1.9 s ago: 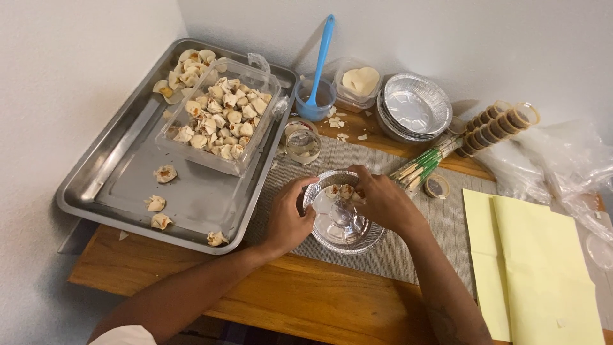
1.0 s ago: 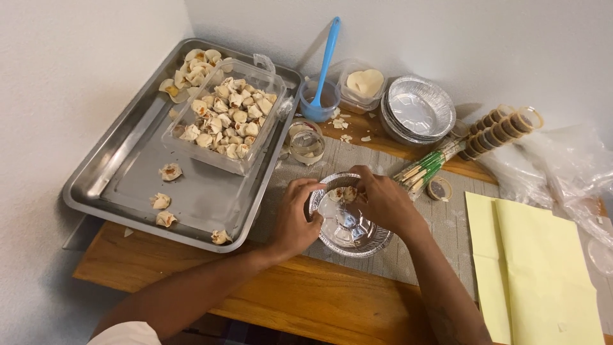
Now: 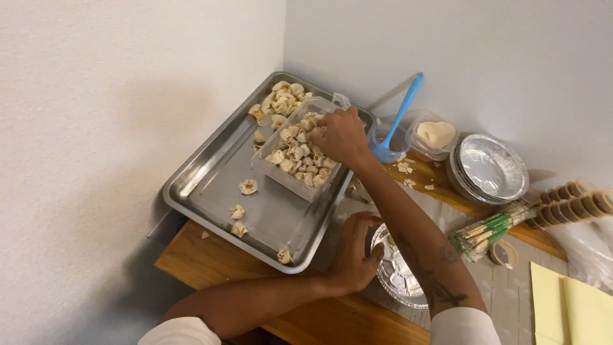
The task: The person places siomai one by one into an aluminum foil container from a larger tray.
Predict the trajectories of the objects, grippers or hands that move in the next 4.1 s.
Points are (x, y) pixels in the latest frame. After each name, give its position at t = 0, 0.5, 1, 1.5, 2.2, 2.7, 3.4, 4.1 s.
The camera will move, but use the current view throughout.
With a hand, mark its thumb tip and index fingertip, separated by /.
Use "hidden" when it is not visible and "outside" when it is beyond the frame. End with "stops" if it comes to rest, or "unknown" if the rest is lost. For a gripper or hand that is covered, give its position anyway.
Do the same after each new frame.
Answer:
siomai dumpling: (314, 133) (335, 138) (430, 235) (431, 253) (418, 260) (407, 248) (394, 247) hidden
left hand: (379, 244)/(382, 221) (377, 252)/(383, 224) (384, 250)/(391, 231) (398, 250)/(408, 242) (410, 266)/(412, 253) (380, 246)/(386, 220) (378, 246)/(386, 224) (385, 245)/(389, 221)
right hand: (317, 134)/(333, 138) (329, 140)/(332, 133) (419, 247)/(425, 221) (428, 264)/(423, 248) (417, 271)/(408, 256) (408, 258)/(400, 247) (393, 264)/(387, 240) (397, 248)/(392, 225)

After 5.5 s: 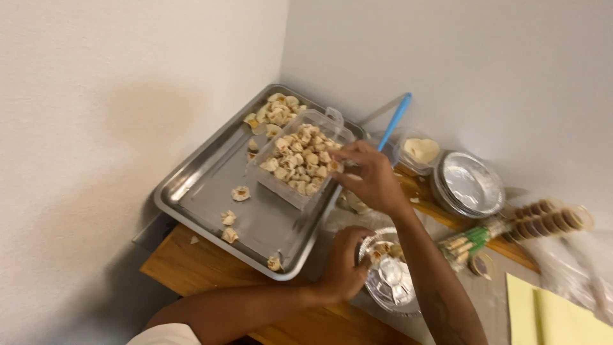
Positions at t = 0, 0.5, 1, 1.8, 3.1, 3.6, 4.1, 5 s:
siomai dumpling: (335, 166) (414, 253) (419, 264) (374, 267) stops
left hand: (367, 257)/(373, 236) (373, 258)/(377, 240) (374, 254)/(382, 240) (372, 254)/(382, 242) (371, 253)/(384, 243) (380, 259)/(391, 242) (275, 143)/(306, 138) (341, 188)/(343, 166)
right hand: (332, 175)/(329, 152) (408, 258)/(407, 241) (417, 275)/(415, 261) (379, 283)/(374, 275) (378, 282)/(377, 275) (424, 265)/(425, 259) (440, 272)/(442, 269) (439, 273)/(438, 264)

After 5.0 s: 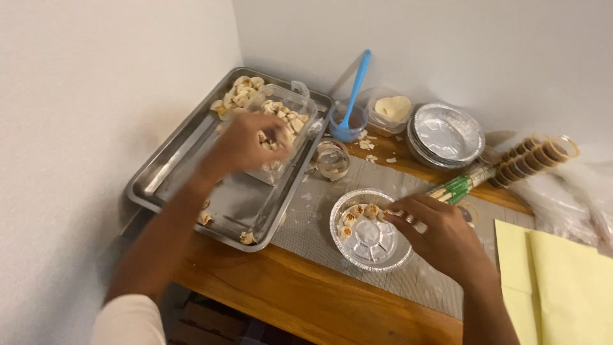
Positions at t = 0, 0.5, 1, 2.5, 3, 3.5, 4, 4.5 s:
siomai dumpling: (276, 140) (344, 209) (344, 213) (340, 212) (349, 218) (353, 219) (362, 245) (356, 246)
left hand: (290, 153)/(287, 131) (353, 219)/(352, 202) (347, 220)/(348, 206) (347, 222)/(348, 206) (351, 229)/(347, 224) (355, 219)/(345, 232) (336, 220)/(344, 201) (332, 223)/(342, 201)
right hand: (389, 219)/(388, 211) (354, 215)/(351, 206) (350, 217)/(347, 214) (324, 192)/(322, 188) (340, 190)/(328, 186) (350, 223)/(348, 208) (362, 253)/(354, 243) (351, 253)/(347, 249)

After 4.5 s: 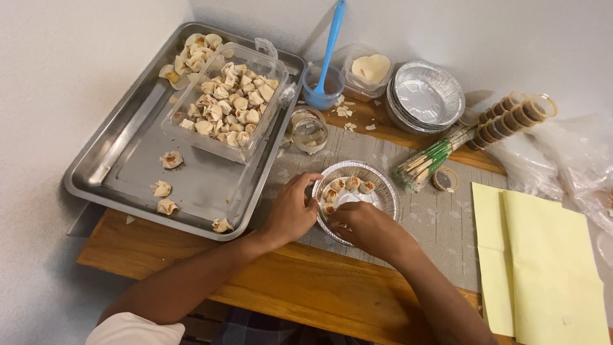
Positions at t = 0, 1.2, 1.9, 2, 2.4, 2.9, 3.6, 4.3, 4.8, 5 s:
siomai dumpling: hidden hidden hidden hidden hidden (223, 108) (380, 182) (356, 225) stops
left hand: (312, 203)/(322, 178) (312, 201)/(322, 178) (316, 194)/(316, 166) (313, 198)/(314, 170) (311, 198)/(310, 175) (306, 190)/(307, 173) (315, 202)/(320, 175) stops
right hand: (334, 232)/(329, 228) (337, 230)/(336, 231) (325, 189)/(322, 175) (308, 163)/(303, 151) (217, 122)/(195, 107) (221, 120)/(208, 108) (378, 192)/(368, 176) (344, 239)/(344, 230) stops

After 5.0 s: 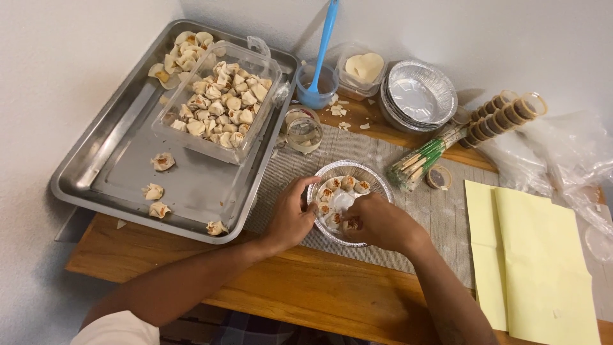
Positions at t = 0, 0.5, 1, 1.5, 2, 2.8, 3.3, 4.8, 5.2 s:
siomai dumpling: hidden hidden hidden (224, 102) (228, 103) (312, 153) (367, 196) (365, 230) (365, 230)
left hand: (313, 205)/(319, 179) (311, 206)/(319, 179) (311, 204)/(316, 176) (306, 201)/(310, 179) (306, 206)/(309, 179) (309, 204)/(313, 176) (310, 198)/(316, 174) (323, 238)/(341, 196) (318, 234)/(338, 191)
right hand: (343, 240)/(345, 229) (340, 241)/(343, 229) (295, 158)/(289, 139) (240, 91)/(212, 105) (234, 98)/(220, 105) (305, 170)/(306, 142) (366, 207)/(356, 190) (385, 204)/(379, 186) (368, 201)/(362, 190)

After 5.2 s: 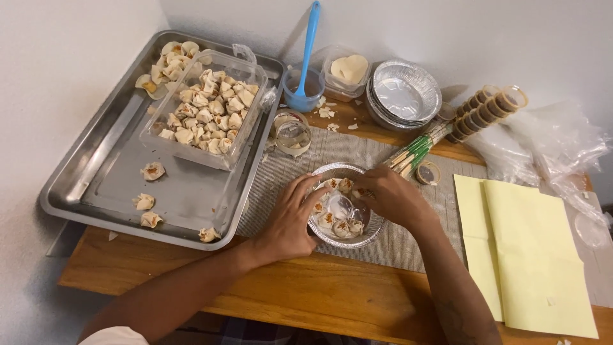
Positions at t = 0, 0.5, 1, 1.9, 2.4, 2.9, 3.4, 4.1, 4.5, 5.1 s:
siomai dumpling: hidden hidden hidden hidden hidden hidden hidden hidden (223, 103) (235, 109)
left hand: (310, 235)/(328, 190) (313, 236)/(327, 190) (311, 235)/(326, 187) (314, 238)/(329, 185) (313, 238)/(329, 186) (315, 237)/(329, 187) (318, 237)/(328, 188) (304, 234)/(317, 188) (299, 229)/(310, 185) (304, 221)/(309, 185)
right hand: (359, 199)/(352, 188) (358, 202)/(357, 190) (350, 201)/(348, 190) (323, 229)/(319, 218) (341, 240)/(331, 228) (338, 239)/(329, 222) (349, 238)/(350, 226) (258, 134)/(251, 118) (229, 108)/(217, 103) (239, 116)/(219, 104)

